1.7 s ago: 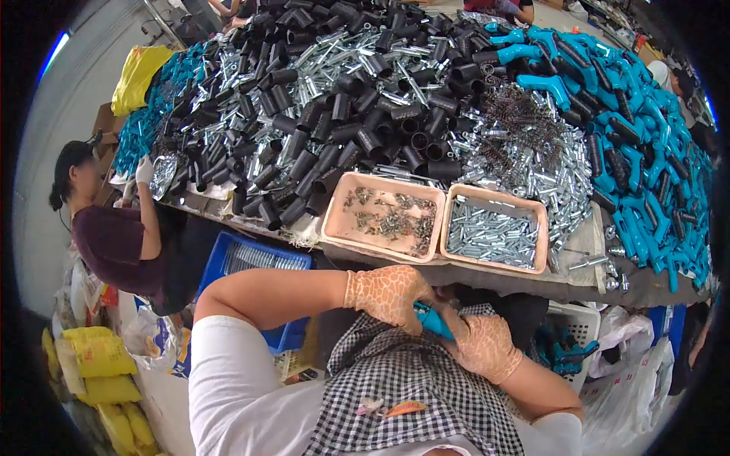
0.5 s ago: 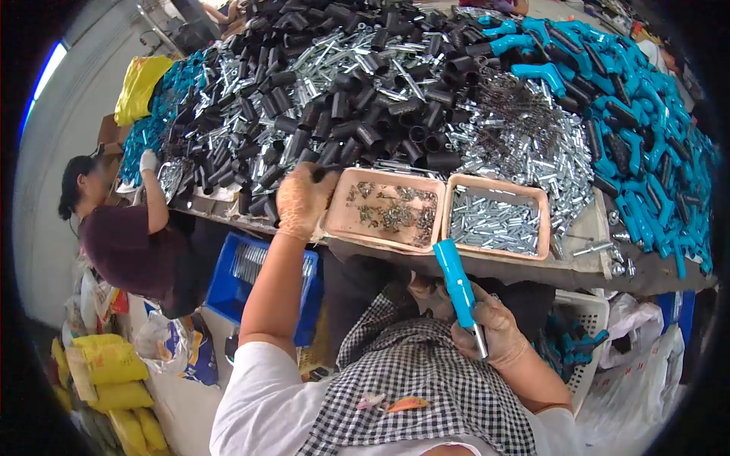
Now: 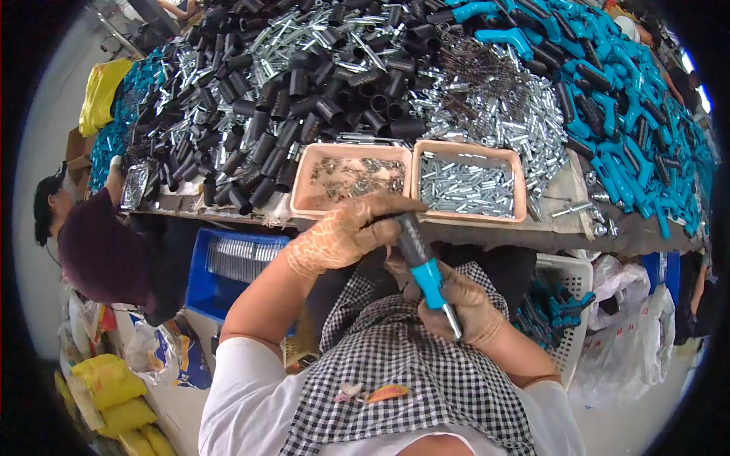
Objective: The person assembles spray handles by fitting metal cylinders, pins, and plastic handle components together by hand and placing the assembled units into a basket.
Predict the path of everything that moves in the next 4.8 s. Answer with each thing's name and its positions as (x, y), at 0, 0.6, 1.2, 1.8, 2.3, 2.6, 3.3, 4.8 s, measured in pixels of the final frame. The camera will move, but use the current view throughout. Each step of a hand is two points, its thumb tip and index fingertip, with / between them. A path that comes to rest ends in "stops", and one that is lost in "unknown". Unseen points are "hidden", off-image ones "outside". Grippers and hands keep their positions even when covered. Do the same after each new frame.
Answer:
teal tube body with metal barrel: (429, 283) (415, 295) (410, 270) (420, 238) (447, 240) (430, 238) (379, 242) (363, 251)
black plastic grip sleeve: (412, 239) (423, 264) (419, 244) (439, 236) (459, 238) (441, 234) (400, 240) (392, 247)
coil spring: hidden hidden (474, 101) (481, 233) (491, 238) (470, 224) (441, 237) hidden
teal pistol-grip handle: hidden hidden hidden hidden hidden (623, 104) (524, 230) (466, 245)
left hand: (393, 228)/(412, 203) (448, 257)/(448, 231) (438, 267)/(436, 265) (438, 259)/(428, 225) (466, 260)/(453, 229) (450, 251)/(439, 224) (398, 260)/(388, 221) (400, 275)/(396, 253)
right hand: (442, 288)/(414, 265) (430, 303)/(422, 288) (470, 109)/(472, 106) (500, 239)/(491, 225) (512, 238)/(506, 187) (607, 102)/(627, 109) (538, 244)/(513, 213) (509, 268)/(502, 226)

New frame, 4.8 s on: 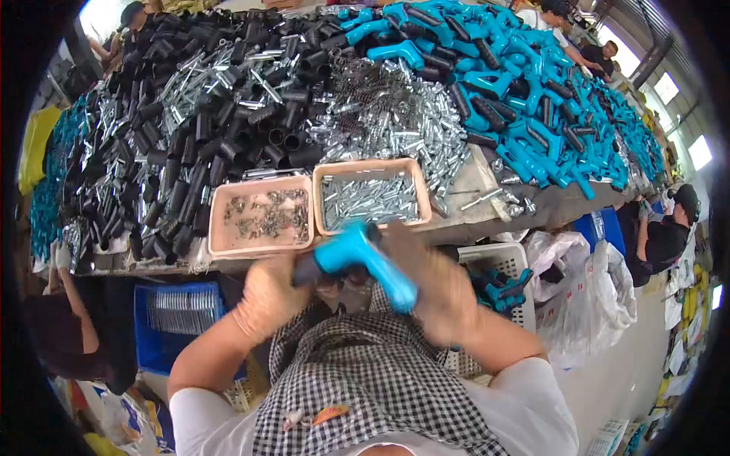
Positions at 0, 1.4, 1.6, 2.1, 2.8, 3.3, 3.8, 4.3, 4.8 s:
teal tube body with metal barrel: (279, 279) (313, 327) (290, 280) (260, 242) (318, 281) (308, 298) (309, 308) (310, 315) (307, 314)
black plastic grip sleeve: (306, 270) (343, 322) (335, 287) (265, 276) (298, 289) (261, 306) (263, 309) (266, 313) (261, 317)
teal pistol-grip handle: (365, 253) (395, 299) (384, 293) (280, 291) (234, 296) (213, 297) (229, 307) (223, 298) (226, 308)
metal nozzle tip: hidden hidden hidden hidden (383, 238) (375, 286) (375, 293) (379, 317) (377, 303)
left hand: (318, 295)/(310, 275) (331, 346)/(335, 329) (309, 286)/(316, 258) (260, 222)/(279, 217) (328, 294)/(334, 278) (331, 310)/(325, 274) (336, 319)/(336, 293) (330, 325)/(330, 298) (331, 324)/(325, 302)
right hand: (411, 265)/(397, 229) (397, 323)/(370, 296) (383, 309)/(366, 265) (365, 185)/(383, 165) (388, 243)/(378, 234) (373, 293)/(376, 290) (372, 305)/(362, 286) (367, 316)/(376, 324) (377, 322)/(375, 303)

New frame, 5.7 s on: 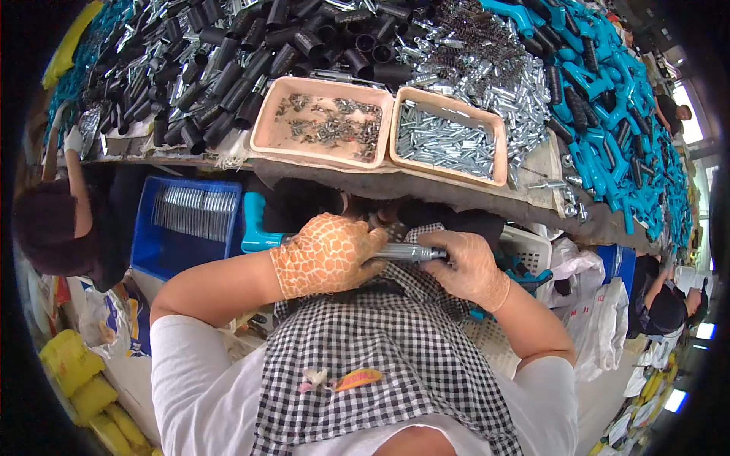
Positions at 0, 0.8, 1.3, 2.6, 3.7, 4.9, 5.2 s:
teal tube body with metal barrel: (348, 249) (341, 276) (343, 252) hidden hidden hidden hidden
black plastic grip sleeve: (294, 242) (294, 277) (291, 241) hidden hidden hidden hidden
teal pistol-grip handle: (255, 227) (259, 282) (239, 217) (412, 237) hidden (535, 276) (504, 273)
metal nozzle tip: (431, 253) (423, 264) (418, 265) hidden hidden hidden hidden
left hand: (375, 268)/(377, 238) (383, 279)/(368, 288) (364, 266)/(362, 245) (386, 247)/(393, 239) (375, 231)/(372, 223) (438, 256)/(441, 254) (435, 259)/(431, 254)
right hand: (419, 263)/(425, 244) (425, 263)/(417, 238) (407, 251)/(409, 272) (407, 225)/(401, 232) (355, 206)/(361, 202) (525, 281)/(529, 276) (495, 274)/(494, 274)

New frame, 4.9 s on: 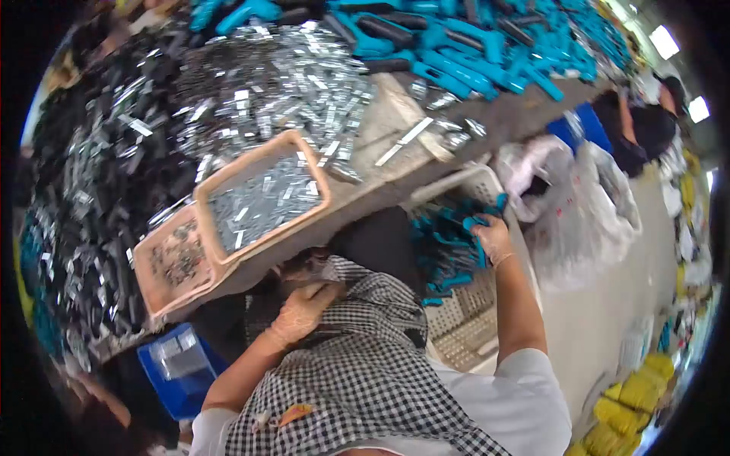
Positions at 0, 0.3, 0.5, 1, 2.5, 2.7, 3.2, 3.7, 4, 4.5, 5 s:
teal pistol-grip handle: (484, 217) (458, 227) (455, 221) hidden hidden hidden hidden hidden hidden hidden hidden
hollow metal cylinder: hidden hidden hidden hidden (210, 191) (224, 199) (228, 193) (229, 195) (231, 196) (244, 209) (224, 301)
left hand: (335, 297)/(342, 288) (337, 299)/(338, 291) (333, 303)/(335, 293) (158, 217)/(159, 215) (109, 193)/(106, 199) (135, 214)/(131, 196) (90, 163)/(86, 157) (127, 242)/(125, 242) (127, 237)/(126, 232) (107, 207)/(105, 205) (210, 317)/(199, 286)
right hand: (475, 230)/(477, 220) (449, 236)/(450, 234) (447, 226)/(448, 224) (309, 273)/(295, 266) (219, 214)/(219, 205) (231, 222)/(229, 201) (234, 217)/(232, 195) (237, 220)/(237, 198) (239, 220)/(236, 198) (243, 236)/(242, 210) (259, 313)/(234, 269)

